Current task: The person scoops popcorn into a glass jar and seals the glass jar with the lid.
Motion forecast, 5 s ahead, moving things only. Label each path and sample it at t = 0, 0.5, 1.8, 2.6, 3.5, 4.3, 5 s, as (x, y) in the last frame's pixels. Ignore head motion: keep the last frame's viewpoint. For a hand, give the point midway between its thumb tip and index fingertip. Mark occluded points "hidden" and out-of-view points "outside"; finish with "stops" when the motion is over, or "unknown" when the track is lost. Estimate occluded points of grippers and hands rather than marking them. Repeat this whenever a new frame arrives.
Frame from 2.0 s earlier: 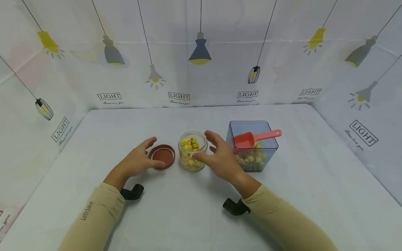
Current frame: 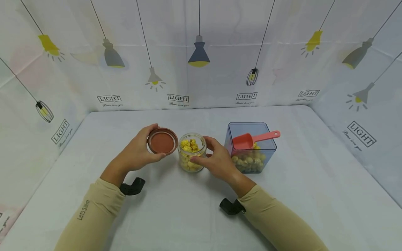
reddish-brown round jar lid: (162, 142) (169, 136) (196, 142) (192, 143) stops
left hand: (168, 139) (178, 134) (206, 138) (198, 149) stops

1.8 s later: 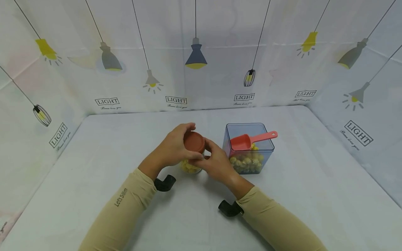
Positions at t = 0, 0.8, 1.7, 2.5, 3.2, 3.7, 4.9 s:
left hand: (204, 139) (196, 150) stops

